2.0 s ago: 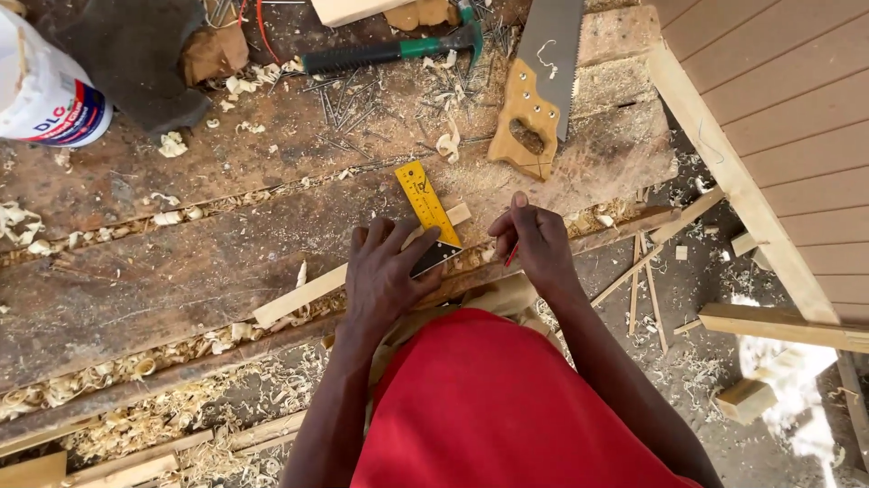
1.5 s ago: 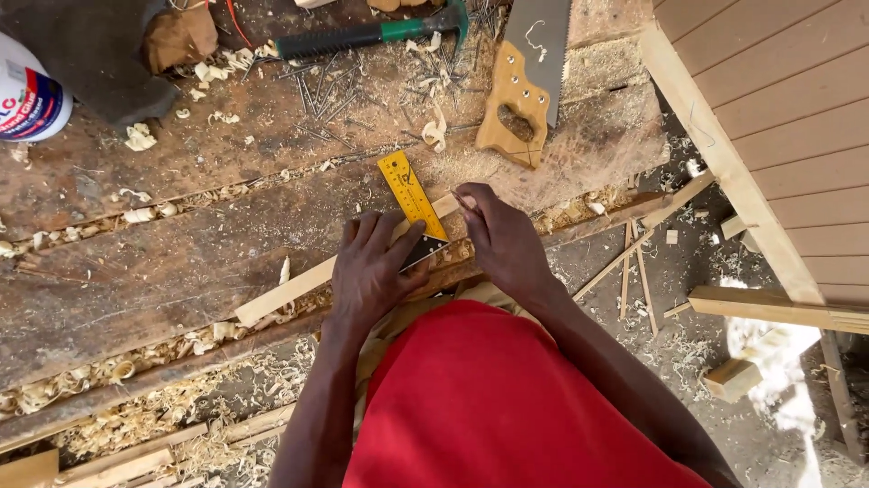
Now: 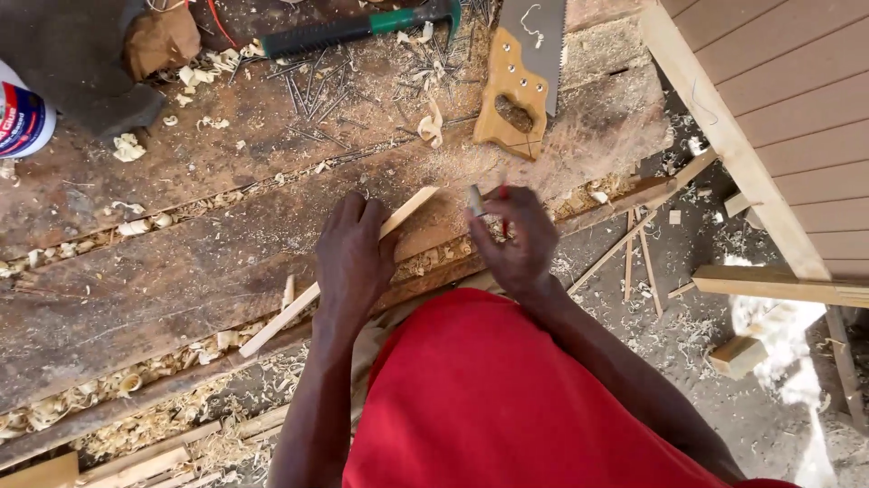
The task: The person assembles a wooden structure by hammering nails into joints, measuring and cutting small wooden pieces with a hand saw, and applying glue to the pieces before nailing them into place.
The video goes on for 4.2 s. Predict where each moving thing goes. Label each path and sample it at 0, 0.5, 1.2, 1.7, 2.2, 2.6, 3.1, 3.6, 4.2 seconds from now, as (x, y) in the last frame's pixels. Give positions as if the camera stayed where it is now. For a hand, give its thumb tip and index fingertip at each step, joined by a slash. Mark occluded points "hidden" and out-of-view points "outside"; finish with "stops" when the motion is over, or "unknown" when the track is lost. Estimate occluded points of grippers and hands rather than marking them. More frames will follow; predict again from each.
thin wooden strip: (339, 271) (332, 274) (340, 268) (333, 270) (335, 271) (332, 271) (302, 291) (309, 284) (479, 156)
yellow and black try square: (478, 206) (407, 196) (412, 190) (408, 188) (410, 190) (412, 187) (417, 137) (367, 54) (367, 54)
red pencil: (502, 192) (464, 202) (472, 224) (465, 208) (462, 210) (461, 199) (452, 182) (394, 54) (394, 54)
hand saw with wooden handle: (528, 52) (528, 52) (528, 52) (528, 52) (528, 52) (528, 52) (528, 52) (528, 5) (796, 140)
left hand: (399, 236)/(384, 226) (390, 237)/(399, 220) (407, 235)/(400, 230) (404, 236)/(398, 232) (403, 235)/(398, 233) (401, 235)/(399, 232) (373, 243)/(356, 234) (371, 239)/(366, 238) (531, 134)/(529, 124)
right hand: (469, 214)/(483, 211) (430, 239)/(435, 194) (436, 239)/(449, 185) (451, 200)/(440, 191) (445, 201)/(434, 198) (440, 189)/(427, 187) (422, 170)/(426, 173) (497, 157)/(501, 99) (755, 260)/(777, 220)

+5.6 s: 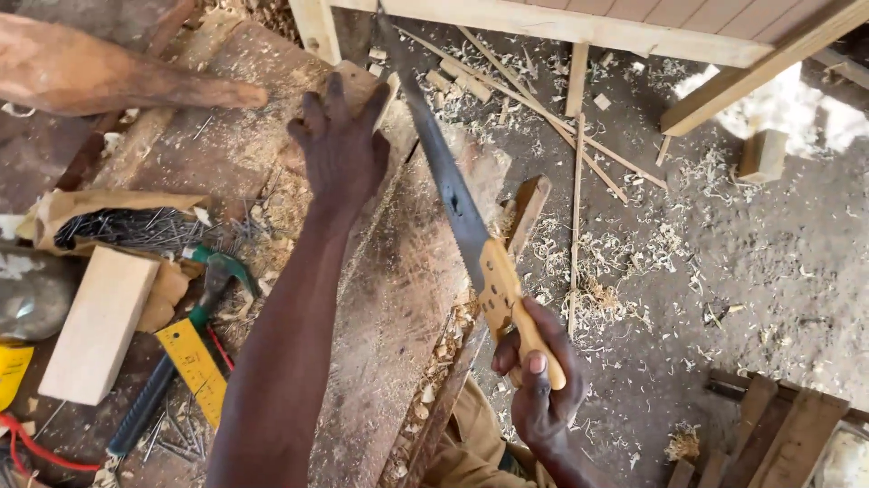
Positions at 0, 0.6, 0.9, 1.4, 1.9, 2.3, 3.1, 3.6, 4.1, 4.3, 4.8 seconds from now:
thin wooden strip: (356, 163) (367, 188) (373, 188) (373, 171) (374, 176) (369, 175) (372, 175) (369, 135) (367, 143) (365, 129) (373, 131)
hand saw with wooden handle: (466, 224) (472, 243) (478, 220) (484, 222) (497, 239) (493, 257) (444, 138) (457, 211) (423, 143) (435, 160) (408, 148)
left hand: (375, 132)/(381, 84) (365, 127)/(383, 81) (372, 130)/(388, 82) (366, 132)/(393, 70) (367, 126)/(390, 78) (374, 127)/(390, 76) (377, 130)/(385, 82) (382, 137)/(336, 87) (383, 142)/(329, 98) (381, 138)/(327, 92) (377, 138)/(323, 95)
right hand: (538, 358)/(525, 311) (569, 358)/(536, 321) (559, 319)/(532, 285) (582, 340)/(549, 306) (564, 333)/(539, 306) (577, 364)/(549, 330) (514, 212)/(492, 178) (523, 314)/(510, 278) (490, 226)/(472, 197) (507, 260)/(492, 226) (482, 251)/(467, 210)

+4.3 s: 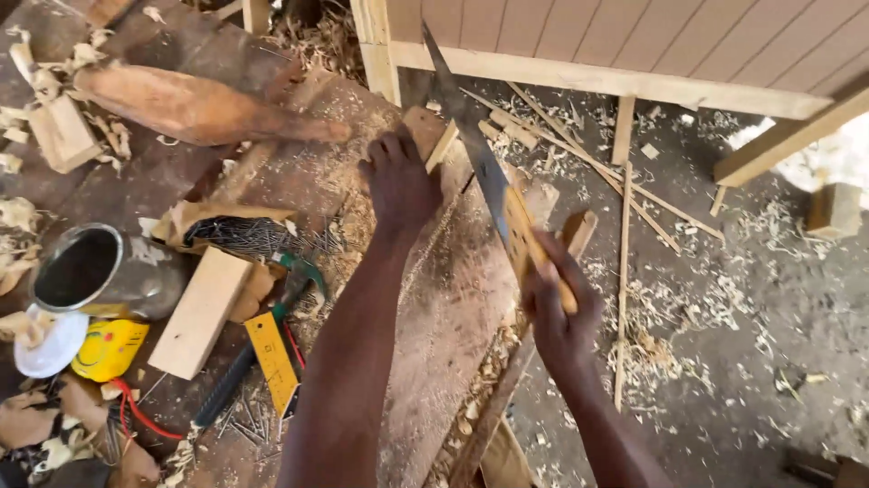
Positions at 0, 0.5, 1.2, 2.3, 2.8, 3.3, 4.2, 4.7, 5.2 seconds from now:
thin wooden strip: (430, 165) (436, 167) (423, 170) (436, 171) (437, 165) (434, 169) (503, 285) (516, 312) (521, 311)
hand saw with wooden handle: (493, 183) (475, 170) (504, 275) (528, 294) (531, 289) (524, 290) (543, 309) (586, 406) (580, 371)
left hand: (443, 174)/(402, 135) (440, 174)/(399, 137) (434, 176)/(394, 143) (451, 168)/(405, 133) (451, 170)/(405, 133) (445, 176)/(403, 137) (499, 282)/(495, 247) (492, 290)/(500, 268) (496, 294)/(498, 263)
right hand: (552, 276)/(539, 245) (530, 263)/(518, 228) (545, 334)/(539, 305) (587, 394)/(574, 358) (590, 412)/(580, 374) (560, 368)/(554, 331) (599, 433)/(595, 399) outside outside/(628, 458)

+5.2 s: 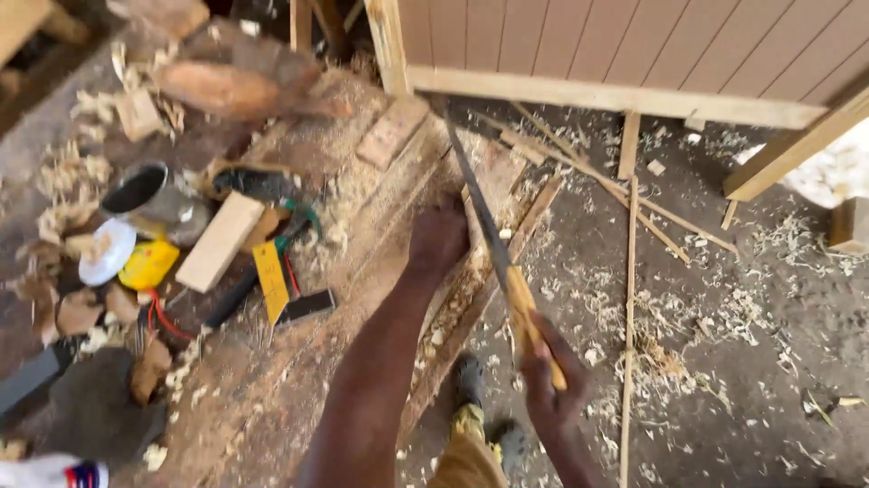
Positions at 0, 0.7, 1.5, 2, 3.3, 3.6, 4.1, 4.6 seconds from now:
thin wooden strip: (474, 237) (475, 229) (473, 245) (473, 242) (468, 226) (476, 238) (479, 228) (466, 218)
hand saw with wooden handle: (497, 251) (494, 241) (490, 230) (492, 229) (534, 346) (500, 237) (515, 270) (520, 307)

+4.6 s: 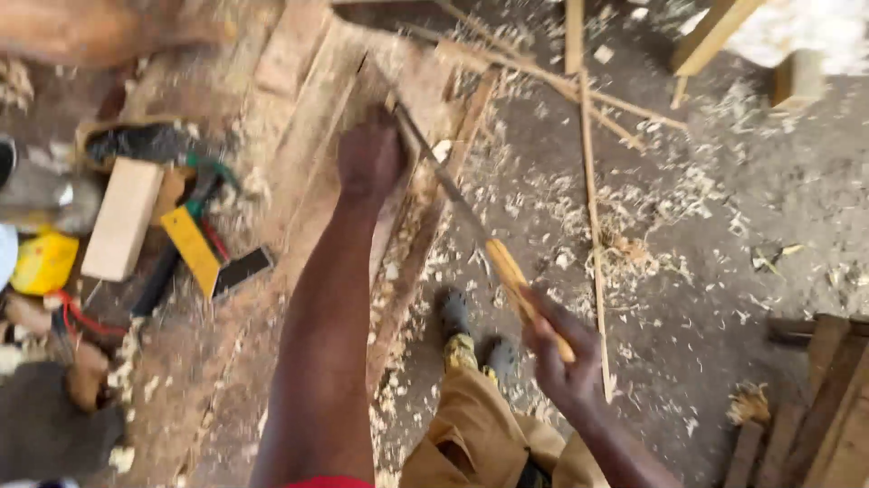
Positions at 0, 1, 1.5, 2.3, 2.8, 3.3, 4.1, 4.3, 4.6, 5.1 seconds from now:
thin wooden strip: (401, 136) outside (185, 338) (417, 20) outside outside outside outside outside outside
yellow and black try square: (196, 258) (196, 258) (202, 230) (170, 199) (170, 199) (170, 199) (170, 199) (170, 199) (170, 199) hidden
hand saw with wooden handle: (471, 221) (263, 322) (263, 322) (263, 322) (263, 322) (263, 322) (263, 322) (263, 322) (263, 322) hidden
left hand: (389, 131)/(385, 110) outside (139, 301)/(192, 299) (246, 195)/(230, 207) (224, 178)/(210, 174) (285, 198)/(289, 197) (204, 185)/(197, 166) (193, 159)/(193, 139) (200, 167)/(183, 155) outside
right hand: (548, 329)/(533, 298) (161, 364)/(151, 333) (220, 237)/(232, 224) outside outside outside outside outside outside outside

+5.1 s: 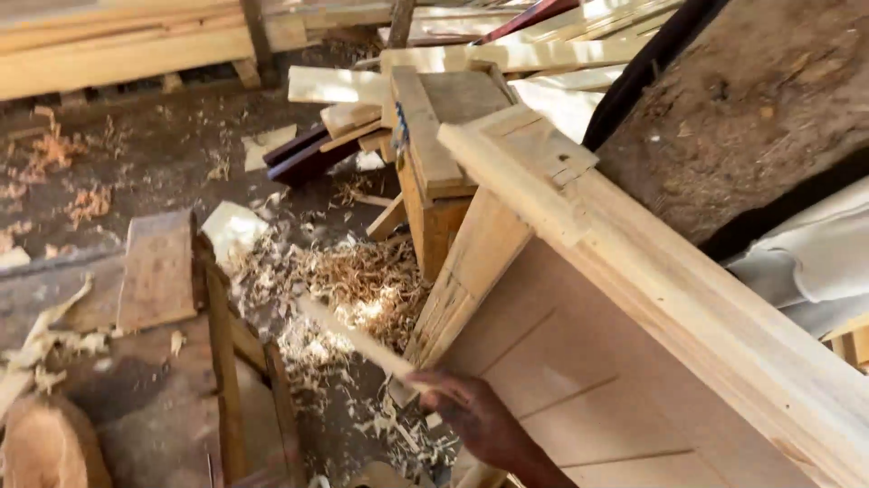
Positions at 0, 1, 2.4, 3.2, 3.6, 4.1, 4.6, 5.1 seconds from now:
thin wooden strip: (369, 348) (448, 36) (490, 60) (507, 92) (501, 87) (509, 92) (503, 98) (481, 77)
red pencil: hidden hidden (555, 83) (539, 58) (538, 53) (545, 67) (541, 80) (522, 57)
left hand: (334, 420)/(318, 458) (450, 34)/(467, 59) (486, 86)/(461, 89) (482, 106)/(489, 124) (461, 113)/(455, 137) (465, 104)/(476, 105) (468, 93)/(480, 101) (447, 76)/(413, 102)
right hand: (424, 399)/(403, 379) (461, 178)/(461, 194) (528, 80)/(538, 99) (516, 68)/(533, 89) (515, 71)/(535, 86) (521, 80)/(543, 98) (523, 90)/(540, 115) (510, 77)/(530, 72)

